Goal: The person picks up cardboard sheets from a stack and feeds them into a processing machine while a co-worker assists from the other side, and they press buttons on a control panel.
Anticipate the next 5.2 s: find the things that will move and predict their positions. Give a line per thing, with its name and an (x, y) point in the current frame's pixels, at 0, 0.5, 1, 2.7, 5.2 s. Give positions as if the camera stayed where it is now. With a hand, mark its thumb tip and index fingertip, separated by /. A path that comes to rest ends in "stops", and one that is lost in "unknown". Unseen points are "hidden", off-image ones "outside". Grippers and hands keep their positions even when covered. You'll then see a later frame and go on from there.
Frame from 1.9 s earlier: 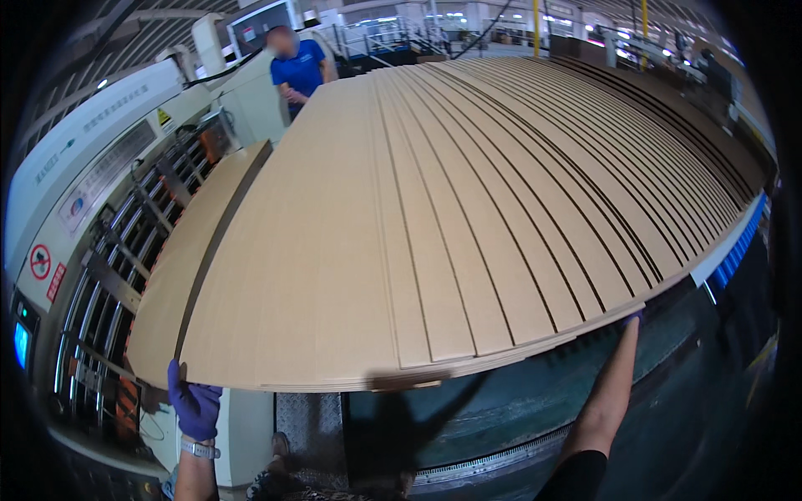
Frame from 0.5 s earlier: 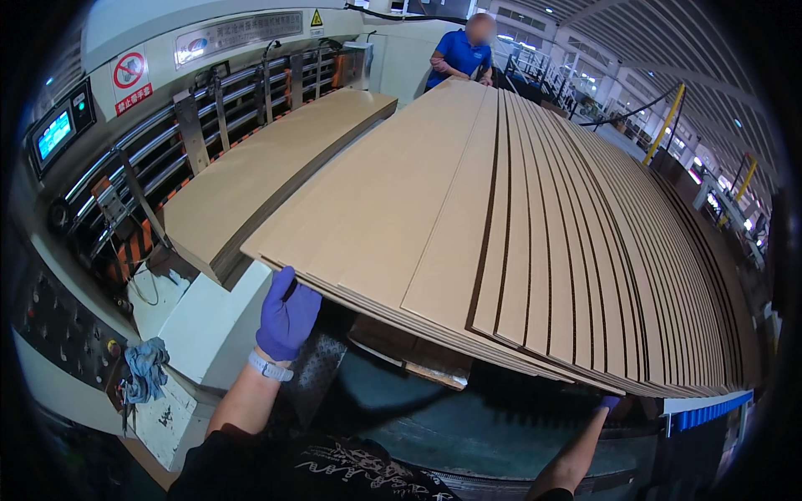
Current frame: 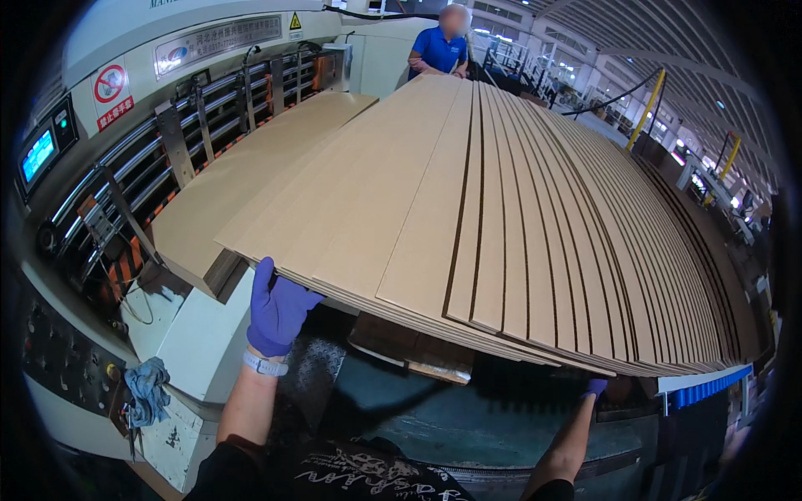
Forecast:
fanned batch of cardboard sheets: (395, 200) (365, 196) (316, 211) (294, 263) (205, 221)
left hand: (270, 263)/(304, 244) (277, 278)/(293, 261) (275, 281)/(268, 246) (190, 208)/(215, 191) (132, 204)/(152, 189)

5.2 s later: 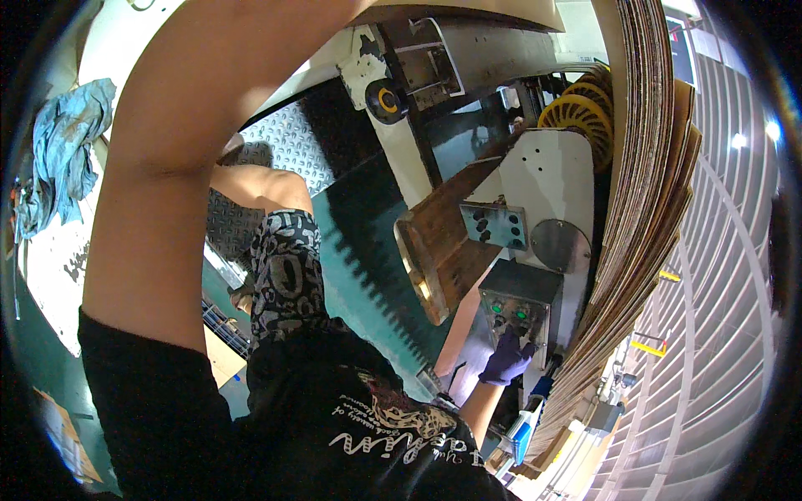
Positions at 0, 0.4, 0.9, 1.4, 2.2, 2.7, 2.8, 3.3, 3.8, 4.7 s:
fanned batch of cardboard sheets: (645, 138) (637, 109) (598, 62) (634, 100) (687, 70) (571, 104) (579, 96) (558, 93) (572, 107) (640, 55)
squared stack of cardboard sheets: (464, 13) (464, 13) (464, 13) (464, 13) (464, 13) (464, 13) (464, 13) (464, 13) (464, 13) outside
right hand: (517, 331)/(527, 324) (504, 325)/(515, 319) (501, 314)/(507, 304) (526, 331)/(532, 313) (561, 319)/(569, 319) (461, 300)/(457, 294) (457, 301)/(449, 299) (484, 279)/(465, 271) (505, 288)/(524, 294) (495, 267)/(495, 285)

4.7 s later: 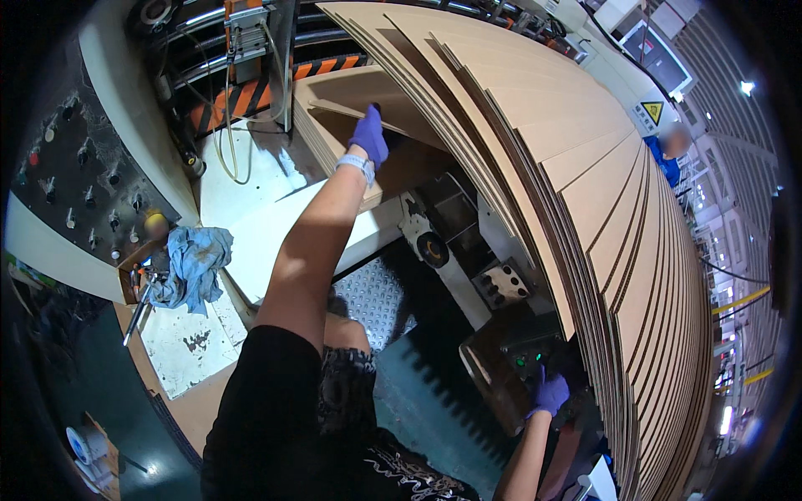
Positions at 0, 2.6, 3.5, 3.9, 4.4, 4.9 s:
squared stack of cardboard sheets: (351, 132) (412, 157) (403, 159) (392, 157) (384, 150) (397, 154)
left hand: (373, 106)/(382, 115) (373, 172)/(341, 171) (373, 188)/(345, 167) (393, 207)/(354, 172) (383, 186)/(345, 165) (382, 187)/(342, 170)
right hand: (535, 362)/(544, 379) (575, 404)/(609, 406) (560, 388)/(605, 374) (556, 389)/(606, 380) (561, 393)/(591, 404) (544, 352)/(579, 336)

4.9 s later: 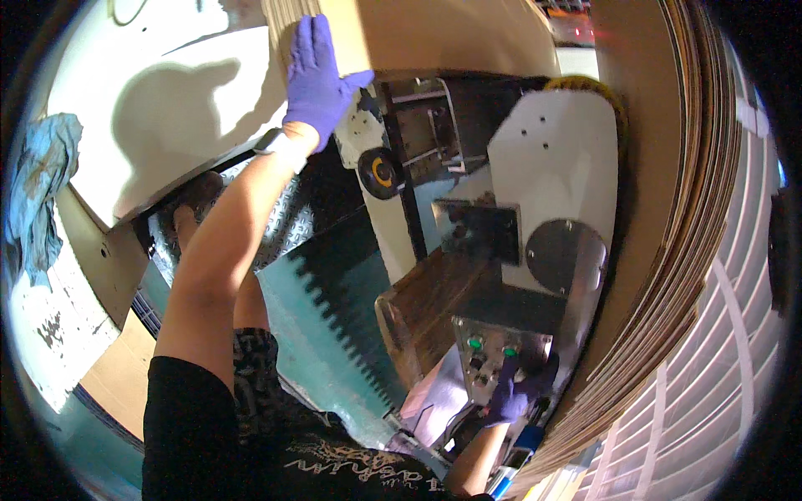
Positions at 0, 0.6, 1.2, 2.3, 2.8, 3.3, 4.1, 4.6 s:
fanned batch of cardboard sheets: (683, 163) (683, 163) (686, 92) (676, 116) (646, 63) (542, 60) (544, 26) (600, 58)
squared stack of cardboard sheets: (432, 35) outside hidden hidden hidden hidden hidden hidden
left hand: (370, 69)/(319, 18) (352, 66)/(305, 14) (607, 4)/outside unknown
right hand: (509, 359)/(548, 355) (485, 335)/(480, 345) (443, 334)/(447, 325) unknown

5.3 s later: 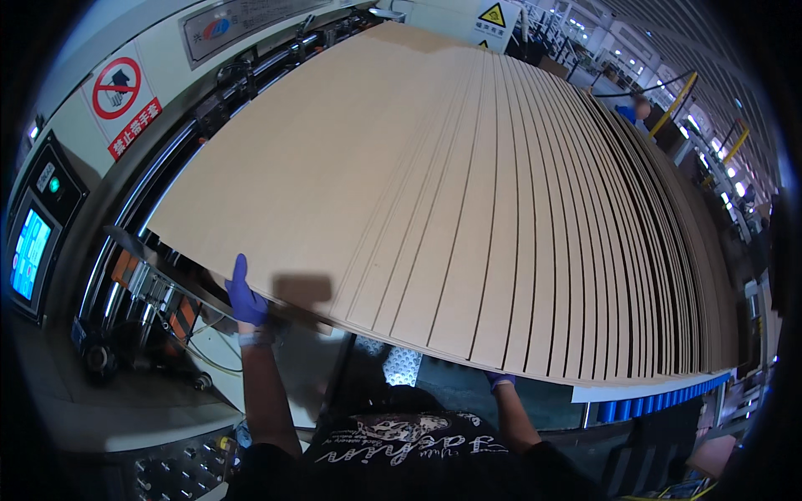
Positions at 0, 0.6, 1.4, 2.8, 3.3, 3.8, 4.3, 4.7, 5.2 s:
fanned batch of cardboard sheets: (351, 175) (375, 178) (446, 210) stops
squared stack of cardboard sheets: hidden hidden (279, 303) (279, 303) (279, 303) (304, 305) (304, 301) (302, 307) (297, 316)
left hand: (254, 271)/(242, 251) (216, 264)/(224, 251) (290, 321)/(303, 316) (361, 382)/(364, 377) (391, 333)/(385, 331) (363, 311)/(362, 306) (360, 314)/(359, 312) (353, 319)/(351, 319) (410, 411)/(405, 411)

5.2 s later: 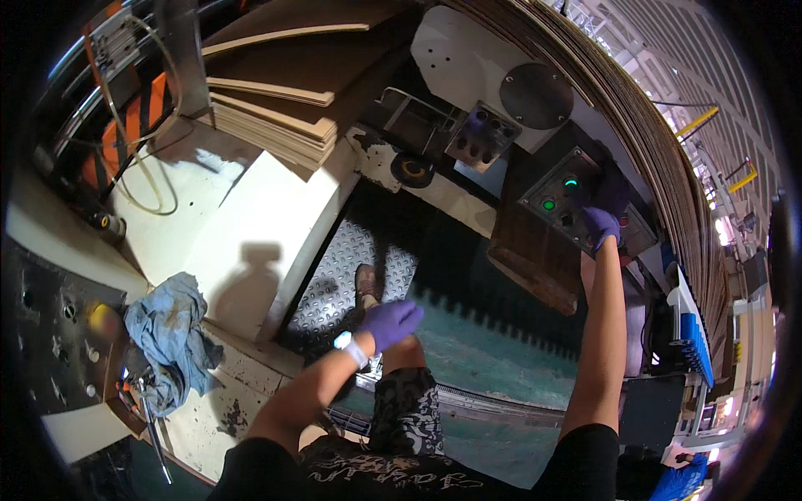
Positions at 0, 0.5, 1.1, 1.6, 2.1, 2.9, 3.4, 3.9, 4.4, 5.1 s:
squared stack of cardboard sheets: (301, 88) (301, 88) (301, 88) (301, 88) (301, 88) (301, 88) (290, 84) (300, 86) (287, 76) (290, 86)
left hand: (420, 316)/(409, 319) (331, 374)/(328, 365) (338, 269)/(339, 260) (351, 196)/(354, 187) (339, 220)/(347, 214) (339, 285)/(344, 273) (297, 142)/(267, 124) (311, 121)/(279, 100) (297, 137)/(266, 121) (325, 123)/(308, 99)
right hand: (574, 193)/(594, 177) (579, 193)/(602, 175) (583, 194)/(611, 174) (589, 194)/(613, 163) (571, 189)/(601, 161) (566, 195)/(588, 183) (358, 160)/(373, 140) (354, 143)/(365, 132) (394, 154)/(404, 137) (362, 113)/(377, 96)

